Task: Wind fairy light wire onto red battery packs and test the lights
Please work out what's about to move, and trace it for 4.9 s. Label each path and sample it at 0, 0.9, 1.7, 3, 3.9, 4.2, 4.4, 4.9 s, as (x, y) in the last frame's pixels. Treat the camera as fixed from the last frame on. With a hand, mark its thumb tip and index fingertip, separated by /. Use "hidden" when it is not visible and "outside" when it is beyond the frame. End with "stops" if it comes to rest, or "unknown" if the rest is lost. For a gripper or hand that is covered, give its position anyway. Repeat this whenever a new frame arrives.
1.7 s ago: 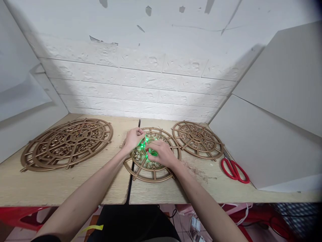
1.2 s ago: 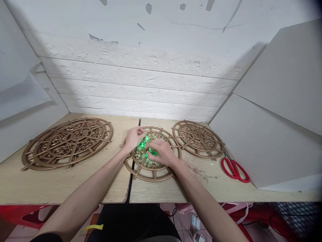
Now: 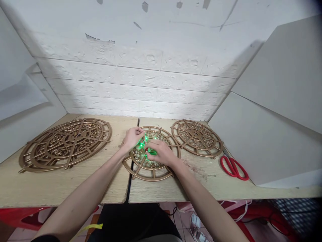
red battery pack: (145, 145) (145, 144) (145, 145) (142, 144) (138, 139) (146, 134) (148, 137) (147, 137)
thin fairy light wire: (146, 145) (146, 145) (146, 145) (144, 143) (157, 140) (156, 138) (158, 138) (160, 135)
left hand: (147, 133)/(144, 134) (148, 133)/(145, 135) (147, 133)/(145, 135) (146, 132)/(144, 135) (142, 126)/(139, 122) (148, 132)/(152, 133) (154, 145)/(155, 143) (153, 144)/(153, 143)
right hand: (148, 152)/(145, 151) (148, 153)/(145, 152) (147, 153)/(144, 151) (145, 152)/(143, 151) (159, 141)/(157, 142) (158, 140)/(156, 137) (159, 138)/(158, 139) (161, 135)/(159, 137)

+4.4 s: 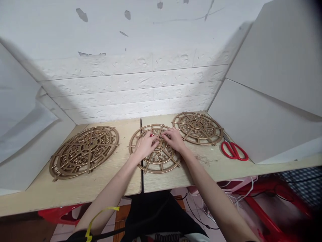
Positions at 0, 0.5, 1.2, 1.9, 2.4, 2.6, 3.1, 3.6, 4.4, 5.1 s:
thin fairy light wire: (160, 135) (162, 132) (158, 134) (163, 131) (167, 131) (164, 128) (161, 133) (161, 134) (161, 131) (163, 128)
left hand: (158, 142)/(159, 140) (157, 141)/(158, 140) (157, 136)/(158, 137) (160, 140)/(161, 141) (161, 139)/(163, 137) (152, 131)/(156, 125) (159, 135)/(158, 125) (160, 136)/(160, 127) (159, 135)/(157, 130) (156, 132)/(154, 128)
right hand: (162, 135)/(161, 136) (163, 132)/(161, 134) (159, 137)/(157, 133) (163, 130)/(163, 133) (170, 126)/(169, 126) (167, 129)/(165, 130) (162, 132)/(160, 136) (162, 134)/(160, 137) (164, 132)/(161, 131) (168, 128)/(167, 124)

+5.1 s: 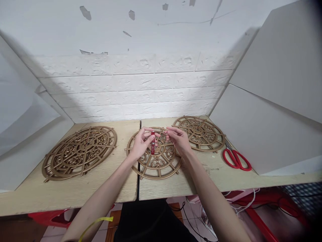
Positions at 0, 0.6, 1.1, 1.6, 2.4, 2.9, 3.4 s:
red battery pack: (153, 143) (147, 138) (148, 139) (149, 139) stops
thin fairy light wire: (163, 132) (153, 143) (152, 143) (153, 143) (150, 144) (150, 145) (149, 146)
left hand: (156, 135)/(153, 132) (143, 130)/(139, 129) (143, 133)/(142, 131) (144, 133)/(142, 132) (145, 133)/(143, 132) stops
right hand: (168, 132)/(167, 128) (153, 145)/(153, 145) (154, 144)/(154, 145) (155, 144)/(155, 145) (152, 146)/(148, 143) (152, 147)/(148, 145) (152, 149)/(146, 148)

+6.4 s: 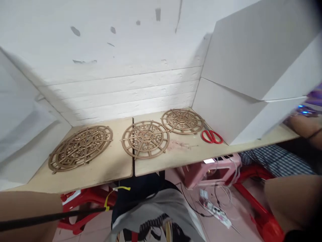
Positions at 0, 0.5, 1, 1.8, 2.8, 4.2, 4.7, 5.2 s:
red battery pack: hidden hidden (113, 115) (136, 126) (140, 136) (132, 129) (131, 129) (129, 129)
thin fairy light wire: hidden hidden hidden (151, 122) (146, 127) (146, 124) (142, 135) (147, 129)

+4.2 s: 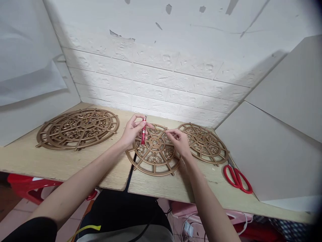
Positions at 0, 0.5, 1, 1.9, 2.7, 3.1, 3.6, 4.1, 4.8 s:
red battery pack: (144, 131) (143, 130) (139, 129) (139, 128) (138, 123) (147, 131) (147, 130) (148, 131) (154, 137)
thin fairy light wire: (162, 130) (152, 141) (160, 136) (158, 141) (163, 135) (155, 140) (154, 139) (156, 138) (161, 139)
left hand: (148, 122)/(145, 119) (147, 121)/(143, 118) (142, 117)/(137, 116) (142, 117)/(138, 116) (140, 129)/(146, 132) (149, 140)/(153, 139) (150, 137)/(153, 137) (155, 139)/(155, 137) (158, 145)/(155, 145)
right hand: (168, 133)/(165, 133) (154, 145)/(150, 143) (161, 136)/(160, 137) (159, 141)/(158, 141) (168, 136)/(163, 135) (157, 143)/(156, 140) (156, 141)/(155, 141) (158, 140)/(157, 140) (164, 139)/(163, 136)

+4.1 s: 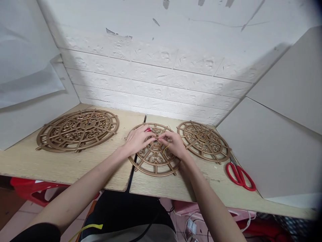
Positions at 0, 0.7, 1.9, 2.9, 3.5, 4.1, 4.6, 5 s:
red battery pack: (148, 130) (154, 137) hidden (153, 132) (151, 135) (153, 137) (152, 141) (152, 141)
thin fairy light wire: (157, 138) (162, 138) (159, 136) (165, 133) (159, 134) stops
left hand: (155, 139)/(156, 137) (159, 145)/(156, 145) (161, 140)/(159, 144) (161, 139)/(162, 141) (153, 130)/(154, 126) (160, 135)/(158, 131) (159, 136)/(160, 124) (159, 136)/(161, 129)
right hand: (159, 139)/(158, 139) (165, 139)/(163, 136) (160, 138)/(159, 136) (166, 132)/(164, 132) (161, 135)/(159, 134) (163, 133)/(160, 136) stops

